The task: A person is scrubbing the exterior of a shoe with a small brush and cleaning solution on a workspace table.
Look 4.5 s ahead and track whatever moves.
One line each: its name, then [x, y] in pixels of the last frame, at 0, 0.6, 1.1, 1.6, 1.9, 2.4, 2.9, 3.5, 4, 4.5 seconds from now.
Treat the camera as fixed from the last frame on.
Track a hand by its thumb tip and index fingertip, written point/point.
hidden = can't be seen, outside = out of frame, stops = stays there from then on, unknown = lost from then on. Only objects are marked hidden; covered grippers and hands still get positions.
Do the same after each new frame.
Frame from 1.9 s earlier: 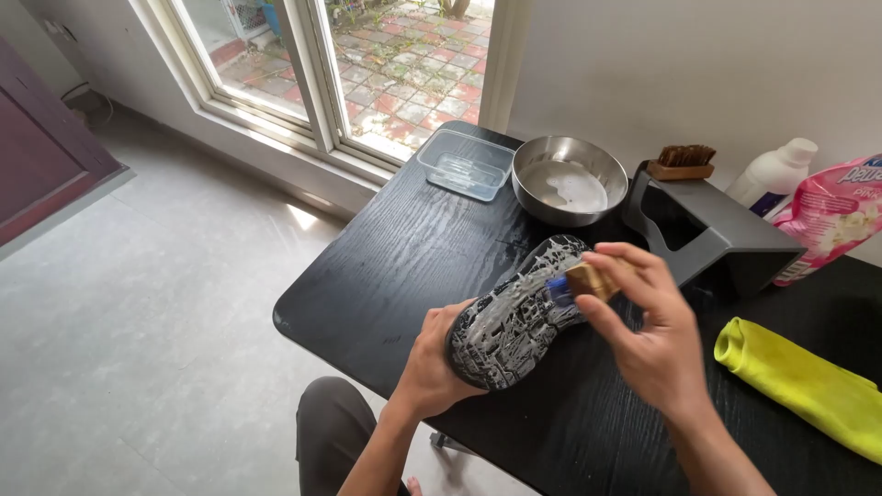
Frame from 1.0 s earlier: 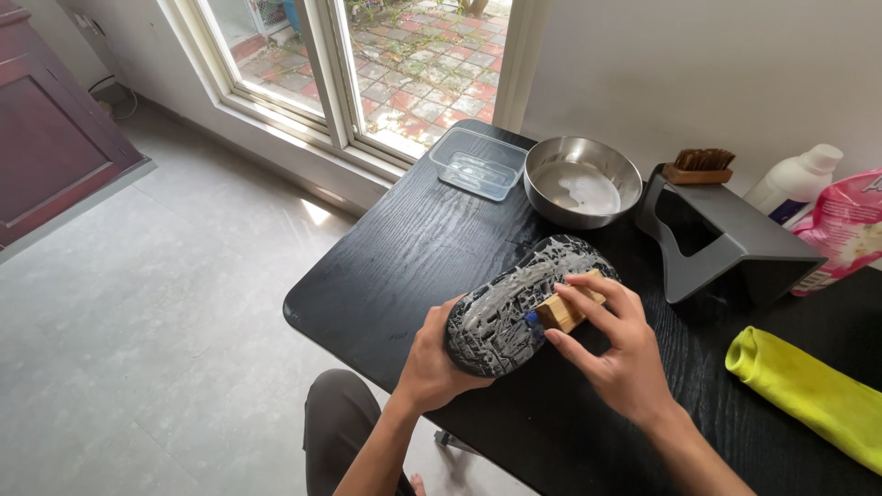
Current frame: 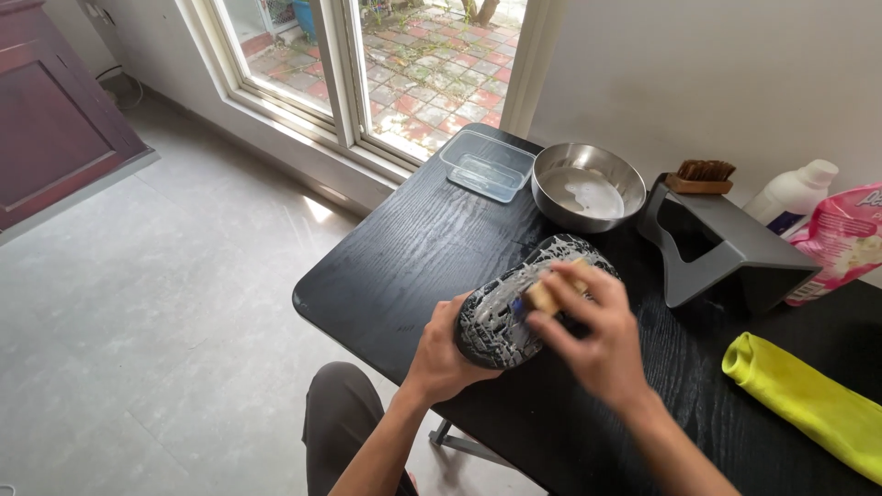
wooden brush with blue bristles: [554, 288] [516, 303] [549, 261] [487, 307] [503, 293] [558, 275] [540, 283] [509, 267] [508, 257] [512, 253]
left hand: [506, 366]/[483, 292] [506, 370]/[491, 299] [506, 372]/[491, 297] [508, 366]/[497, 315] [505, 365]/[492, 306] [505, 374]/[489, 297] [507, 365]/[478, 286] stops
right hand: [528, 319]/[541, 278] [494, 345]/[498, 298] [531, 281]/[538, 247] [468, 360]/[460, 311] [480, 342]/[471, 302] [540, 300]/[545, 258] [525, 322]/[520, 271] [493, 305]/[507, 241] [489, 299]/[501, 237] [492, 287]/[508, 229]

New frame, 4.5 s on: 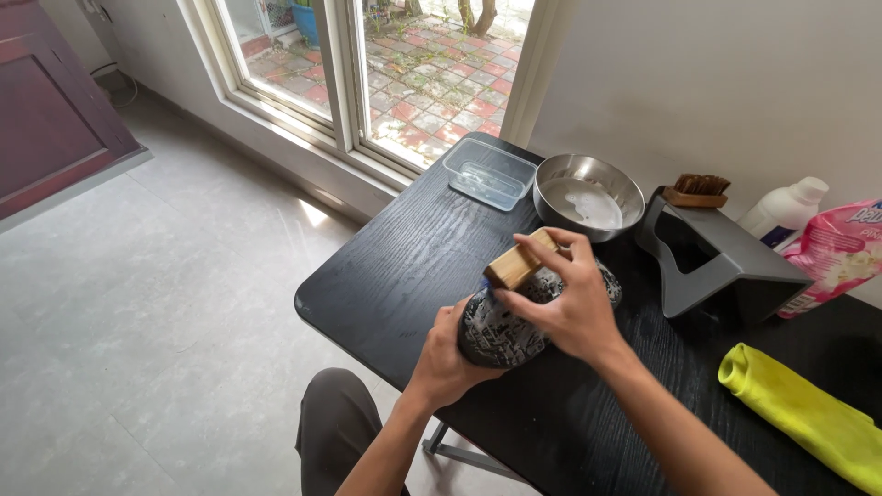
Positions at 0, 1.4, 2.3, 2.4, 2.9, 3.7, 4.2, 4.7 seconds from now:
black shoe with soapy sole: [535, 306] [537, 309] [531, 312] [538, 310] [540, 308] [544, 324] stops
wooden brush with blue bristles: [520, 262] [505, 280] [533, 279] [525, 292] [522, 315] [573, 274] [550, 288] [576, 276]
left hand: [508, 367]/[486, 296] [504, 374]/[485, 314] [510, 372]/[487, 299] [509, 375]/[492, 303] [511, 373]/[490, 303] [516, 385]/[502, 306] stops
right hand: [499, 295]/[515, 238] [482, 321]/[497, 261] [519, 315]/[527, 261] [508, 336]/[517, 273] [504, 365]/[514, 298] [556, 304]/[574, 257] [528, 327]/[546, 272] [555, 302]/[577, 259]

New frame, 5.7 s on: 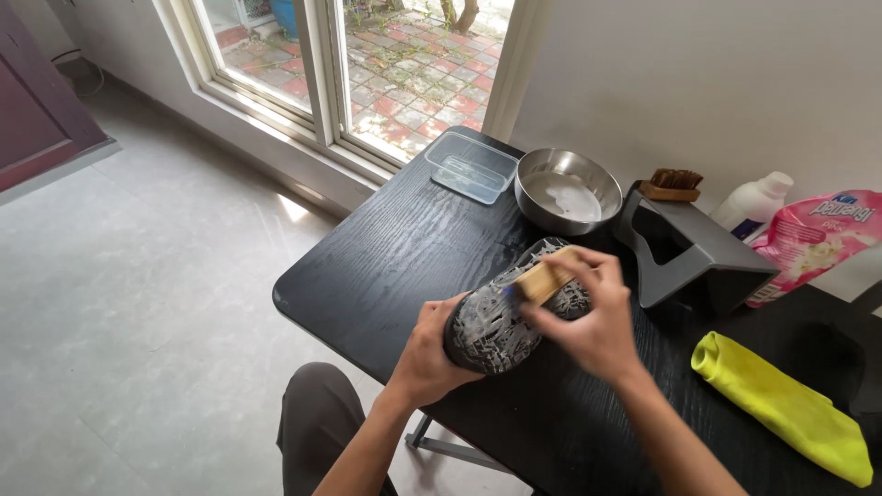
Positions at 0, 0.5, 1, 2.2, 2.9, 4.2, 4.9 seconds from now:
black shoe with soapy sole: [518, 309] [517, 302] [520, 300] [524, 305] [520, 304] [510, 293] [510, 293]
wooden brush with blue bristles: [546, 278] [539, 296] [526, 297] [478, 326] [493, 298] [538, 302] [537, 301]
left hand: [491, 371]/[473, 295] [491, 370]/[470, 293] [489, 368]/[465, 293] [476, 360]/[467, 297] [488, 368]/[468, 293] unknown
right hand: [526, 312]/[544, 260] [517, 335]/[537, 277] [504, 342]/[522, 281] [469, 380]/[461, 314] [478, 350]/[481, 283] [518, 341]/[534, 288] [518, 340]/[533, 286]

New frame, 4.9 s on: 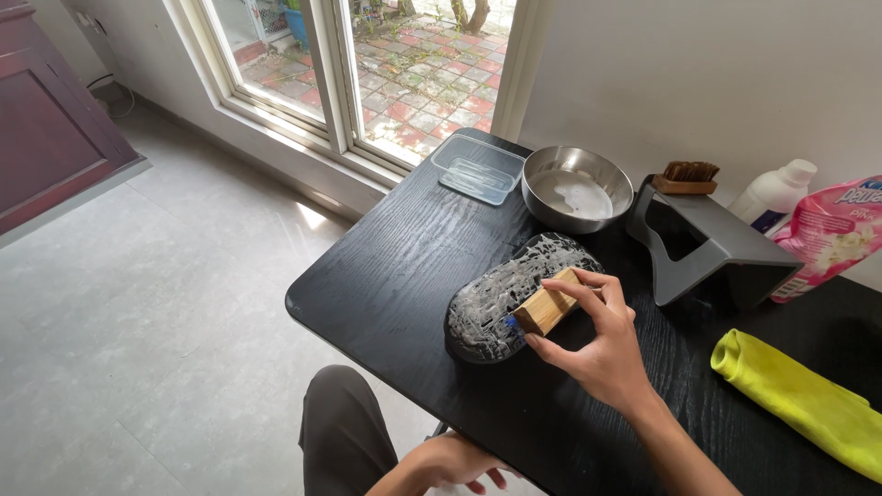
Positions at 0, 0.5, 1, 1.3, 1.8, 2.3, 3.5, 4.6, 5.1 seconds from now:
black shoe with soapy sole: [518, 295] [518, 295] [521, 319] [525, 321] [528, 320] [521, 329] [521, 322] [503, 298] [507, 289]
wooden brush with blue bristles: [547, 303] [553, 305] [607, 265] [585, 249] [587, 247] [551, 271] [579, 256] [565, 281] [516, 313]
left hand: [515, 457]/[516, 469] [469, 397]/[436, 339] [489, 372]/[477, 310] [482, 360]/[476, 310] [483, 368]/[479, 305] [483, 358]/[483, 310] [476, 361]/[472, 311] [490, 359]/[459, 303] [491, 355]/[453, 311]
right hand: [529, 343]/[543, 288] [539, 342]/[548, 287] [593, 296]/[609, 250] [571, 277]/[586, 234] [564, 278]/[581, 235] [543, 303]/[557, 249] [560, 290]/[576, 245] [541, 325]/[555, 271] [505, 357]/[516, 294]

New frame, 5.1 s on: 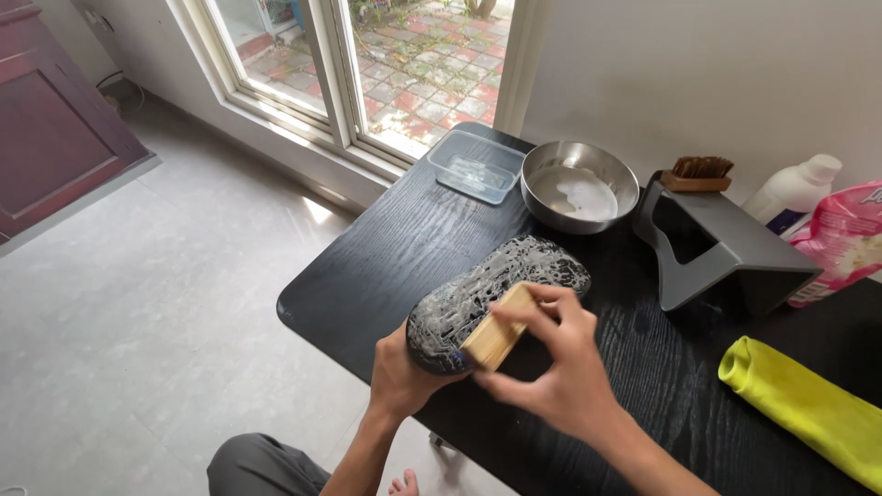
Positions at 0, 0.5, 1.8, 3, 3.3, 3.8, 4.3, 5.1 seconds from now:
black shoe with soapy sole: [493, 300] [484, 306] [481, 305] [503, 339] [503, 342] [496, 354] [512, 349] [519, 356]
wooden brush with blue bristles: [499, 328] [537, 294] [584, 275] [577, 287] [569, 280] [549, 288] [592, 264] [604, 264]
left hand: [476, 369]/[440, 321] [472, 370]/[437, 325] [472, 371]/[432, 312] [473, 396]/[446, 357] [472, 394]/[453, 348] [468, 387]/[463, 325] [463, 385]/[463, 329] [467, 380]/[473, 330]
right hand: [487, 374]/[500, 308] [527, 320]/[544, 270] [562, 291]/[585, 262] [562, 308]/[583, 263] [550, 311]/[568, 259] [531, 326]/[545, 269] [572, 287]/[582, 248] [582, 285]/[604, 243]

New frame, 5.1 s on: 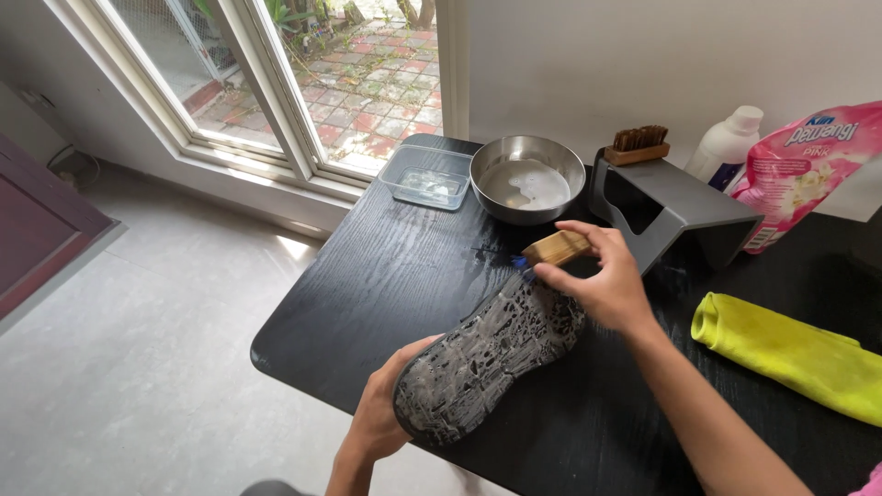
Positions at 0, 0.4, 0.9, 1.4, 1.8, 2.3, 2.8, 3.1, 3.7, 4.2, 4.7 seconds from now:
black shoe with soapy sole: [491, 355] [489, 347] [484, 349] [483, 353] [476, 347] [480, 347] [469, 337] [464, 337] [459, 329] [464, 337] [454, 349]
wooden brush with blue bristles: [555, 249] [559, 247] [551, 256] [544, 259] [550, 259] [559, 249] [563, 265] [563, 263] [558, 296] [556, 276] [497, 295]
left hand: [444, 389]/[441, 338] [445, 391]/[438, 336] [450, 396]/[440, 335] [447, 395]/[436, 335] [441, 402]/[429, 338] [446, 408]/[434, 339] [446, 401]/[430, 335] [442, 398]/[426, 336] stops
right hand: [538, 274]/[553, 229] [546, 264]/[554, 231] [532, 278]/[545, 241] [527, 284]/[540, 245] [539, 272]/[549, 240] [534, 268]/[553, 234] [547, 283]/[559, 248] [549, 279]/[560, 248] [557, 316]/[556, 274] [540, 308]/[554, 258] [486, 339]/[496, 274]

